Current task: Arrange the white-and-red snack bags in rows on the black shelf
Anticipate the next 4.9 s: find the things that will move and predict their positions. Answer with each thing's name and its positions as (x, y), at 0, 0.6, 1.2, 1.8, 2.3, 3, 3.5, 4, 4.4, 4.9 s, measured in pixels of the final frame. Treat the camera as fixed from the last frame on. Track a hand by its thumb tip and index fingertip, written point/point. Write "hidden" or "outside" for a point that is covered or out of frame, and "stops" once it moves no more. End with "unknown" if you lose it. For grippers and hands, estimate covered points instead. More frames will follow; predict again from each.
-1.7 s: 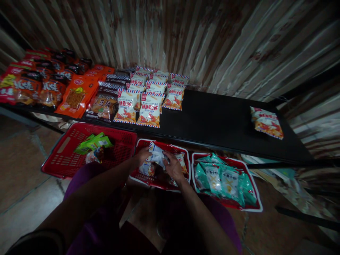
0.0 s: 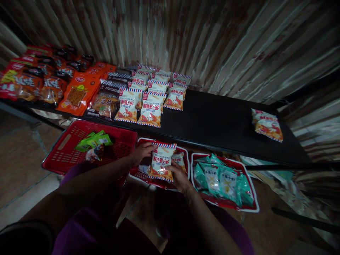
white-and-red snack bag: (163, 161) (161, 160) (162, 160) (171, 156) (167, 154) (170, 160) (167, 158) (167, 164) (169, 162) (174, 155)
right hand: (166, 169)/(163, 156) (165, 159)/(162, 154) (167, 159)/(163, 155) (174, 156)/(171, 152) (170, 163)/(169, 155) (173, 178)/(171, 168) (177, 169)/(173, 163) (184, 153)/(183, 155) (186, 153)/(182, 153) (185, 154)/(179, 149)

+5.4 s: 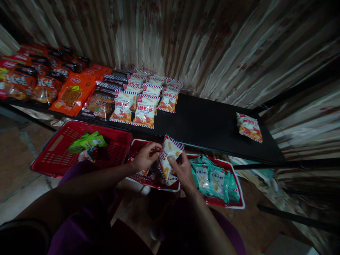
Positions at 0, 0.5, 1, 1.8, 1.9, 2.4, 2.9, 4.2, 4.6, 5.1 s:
white-and-red snack bag: (170, 159) (160, 155) (160, 164) (163, 163) (163, 163) (161, 162) (163, 163) (168, 141) (169, 135) (177, 142)
left hand: (161, 154)/(162, 149) (162, 160)/(161, 153) (159, 164)/(162, 157) (161, 164)/(164, 159) (161, 164)/(163, 160) (159, 161)/(162, 159) (160, 161)/(162, 160) (164, 148)/(166, 141) (166, 147)/(166, 136) (165, 152)/(172, 140)
right hand: (170, 157)/(173, 150) (173, 154)/(170, 155) (174, 151)/(172, 151) (176, 149)/(175, 151) (177, 149)/(176, 151) (176, 149)/(173, 151) (176, 150)/(173, 153) (172, 157)/(177, 149) (171, 157)/(173, 149) (165, 163)/(181, 144)

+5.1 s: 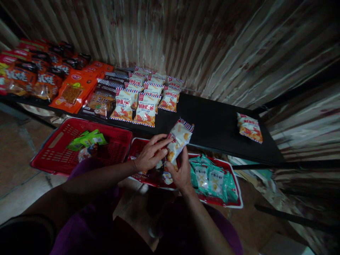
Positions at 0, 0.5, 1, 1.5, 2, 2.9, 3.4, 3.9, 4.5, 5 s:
white-and-red snack bag: (178, 141) (178, 139) (176, 136) (180, 130) (178, 109) (172, 105) (172, 106) (171, 106) stops
left hand: (166, 151)/(173, 139) (163, 146)/(164, 133) (165, 145)/(164, 133) (163, 142)/(167, 134) (167, 125)/(170, 113) (168, 127)/(168, 112) (168, 127)/(168, 113) (167, 126)/(167, 113) (168, 159)/(174, 151) (171, 169)/(169, 161)
right hand: (166, 162)/(182, 143) (179, 156)/(180, 144) (179, 149)/(177, 143) (180, 144)/(178, 139) (182, 118)/(182, 114) (175, 115)/(181, 109) (174, 116)/(178, 110) (175, 118)/(179, 111) (175, 158)/(174, 155) (172, 165)/(175, 159)

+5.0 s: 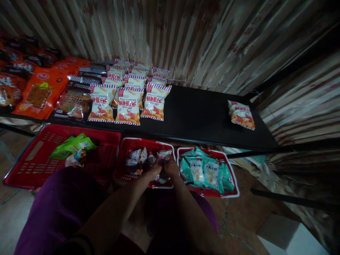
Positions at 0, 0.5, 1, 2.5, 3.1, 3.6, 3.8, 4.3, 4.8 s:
white-and-red snack bag: (164, 159) (162, 159) (149, 194) outside (146, 241) (135, 238) (138, 248) (140, 251) (137, 246)
left hand: (164, 166)/(162, 158) (158, 167)/(158, 159) (140, 171)/(145, 165) (120, 196)/(125, 203) (143, 241)/(149, 206) (126, 223)/(137, 184) (128, 238)/(139, 193) (130, 247)/(141, 197) outside/(137, 213)
right hand: (166, 162)/(168, 155) (163, 158)/(164, 158) (160, 194)/(161, 173) outside/(155, 222) (153, 238)/(161, 212) outside/(170, 207) (193, 237)/(181, 194) (180, 203)/(179, 190) (178, 191)/(178, 179)

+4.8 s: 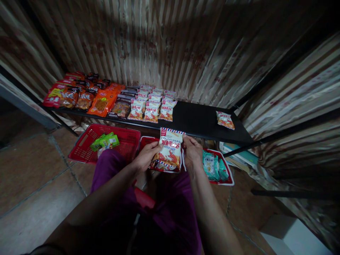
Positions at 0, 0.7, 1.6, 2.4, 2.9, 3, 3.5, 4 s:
white-and-red snack bag: (170, 147) (163, 139) (165, 138) (168, 140) (163, 142) (165, 145) (167, 151) (166, 155)
left hand: (166, 145)/(168, 144) (159, 137)/(158, 141) (162, 138)/(162, 138) (159, 138)/(162, 139) (161, 150)/(165, 145) (159, 152)/(165, 148) (160, 159)/(166, 151) (162, 146)/(165, 144)
right hand: (183, 135)/(183, 137) (173, 153)/(169, 155) (172, 152)/(174, 149) (166, 156)/(172, 144) (173, 156)/(172, 148) (180, 148)/(180, 143) (181, 139)/(179, 141) (179, 141)/(179, 142)

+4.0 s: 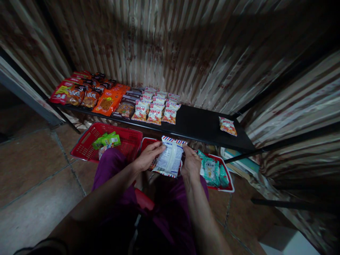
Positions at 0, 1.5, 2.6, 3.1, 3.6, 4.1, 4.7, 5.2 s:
white-and-red snack bag: (169, 157) (160, 148) (164, 149) (170, 147) (170, 147) (173, 142) (176, 118) (174, 116)
left hand: (167, 147)/(169, 146) (161, 142)/(161, 141) (159, 142)/(161, 142) (161, 150)/(161, 146) (164, 153)/(163, 149) (165, 149)/(166, 143) (169, 124)/(169, 117) (168, 124)/(167, 116)
right hand: (183, 144)/(182, 145) (166, 158)/(163, 148) (162, 158)/(164, 150) (174, 155)/(174, 153) (175, 154)/(174, 153) (175, 149)/(176, 145) (178, 124)/(179, 121) (177, 122)/(177, 120)

